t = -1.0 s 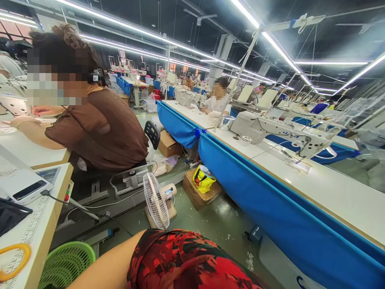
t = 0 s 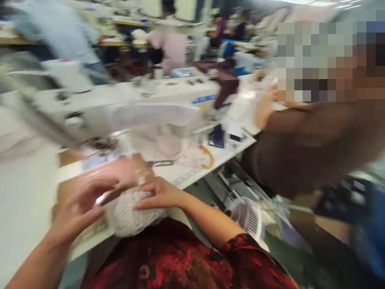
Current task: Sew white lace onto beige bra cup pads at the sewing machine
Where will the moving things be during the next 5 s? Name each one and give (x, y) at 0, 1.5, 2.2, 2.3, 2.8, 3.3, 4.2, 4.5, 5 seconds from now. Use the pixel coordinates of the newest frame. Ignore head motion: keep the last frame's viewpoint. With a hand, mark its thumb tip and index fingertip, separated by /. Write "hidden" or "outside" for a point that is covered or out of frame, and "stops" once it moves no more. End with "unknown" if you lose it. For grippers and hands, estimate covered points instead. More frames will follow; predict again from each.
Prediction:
beige bra cup pad with white lace: (134, 212) (71, 241) (66, 239) (66, 239) (67, 235) (35, 226) (87, 187) (84, 177) (84, 171)
left hand: (110, 200)/(119, 184) (63, 225)/(68, 232) (63, 226)/(76, 223) (64, 222)/(74, 226) (65, 220)/(71, 229) outside/(7, 215) unknown
right hand: (135, 210)/(142, 207) (72, 216)/(83, 218) (72, 213)/(79, 215) (71, 214)/(79, 216) (72, 211)/(81, 212) (98, 185)/(103, 183) (114, 175)/(110, 176) (115, 170)/(110, 170) (118, 169)/(110, 168)

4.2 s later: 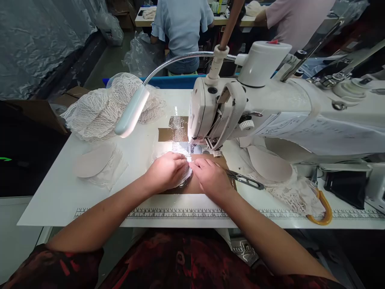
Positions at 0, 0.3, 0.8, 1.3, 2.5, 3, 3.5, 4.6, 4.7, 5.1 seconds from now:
beige bra cup pad with white lace: (173, 169) (174, 159) (174, 153) (173, 149) (180, 185) (174, 173) stops
right hand: (198, 170)/(191, 167) (199, 165)/(191, 161) (201, 164)/(192, 159) (202, 165)/(191, 159) (202, 166)/(192, 162) (200, 165)/(191, 161) (205, 165)/(195, 164) (207, 181)/(195, 178) (208, 181)/(195, 178) (206, 178)/(194, 174)

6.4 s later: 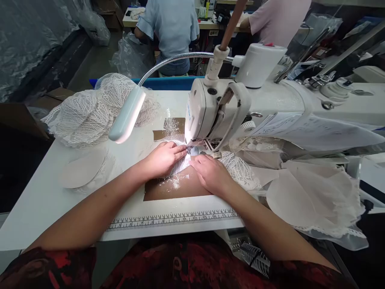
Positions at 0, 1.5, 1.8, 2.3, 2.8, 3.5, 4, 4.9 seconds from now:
beige bra cup pad with white lace: (170, 159) (169, 170) (168, 169) (169, 169) (169, 170) (171, 160) (169, 155) (169, 152)
left hand: (176, 159)/(187, 152) (178, 161)/(178, 159) (183, 162)/(187, 157) (186, 163)/(188, 157) (185, 169)/(188, 161) (181, 163)/(188, 157) (183, 161)/(188, 154) (183, 168)/(189, 161)
right hand: (199, 167)/(191, 166) (198, 164)/(188, 159) (197, 165)/(188, 160) (197, 166)/(189, 163) (199, 166)/(189, 162) (196, 164)/(188, 158) stops

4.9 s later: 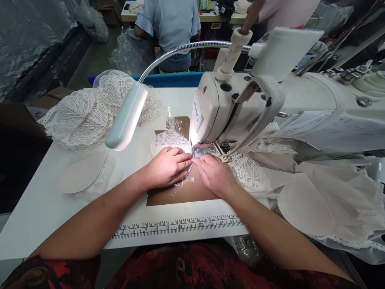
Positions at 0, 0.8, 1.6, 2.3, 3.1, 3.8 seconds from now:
beige bra cup pad with white lace: (172, 154) (172, 157) (172, 157) (172, 154) (171, 151) (165, 140)
left hand: (188, 171)/(194, 163) (188, 166)/(184, 168) (191, 172)/(192, 169) (190, 171)/(193, 165) (190, 166)/(192, 159) (178, 147)/(181, 141)

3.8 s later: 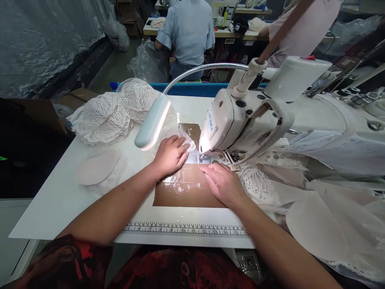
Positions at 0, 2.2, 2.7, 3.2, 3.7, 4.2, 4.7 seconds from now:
beige bra cup pad with white lace: (176, 144) (165, 138) stops
beige bra cup pad with white lace: hidden hidden hidden (182, 196) (194, 202) (194, 204) (188, 200)
bundle of beige cups and lace: (325, 217) (334, 200) (326, 205) stops
right hand: (210, 174)/(201, 169) (285, 161)/(284, 150) (236, 198)/(227, 188) (238, 200)/(224, 190) (226, 198)/(211, 191) (207, 198)/(200, 199) (212, 187)/(205, 182)

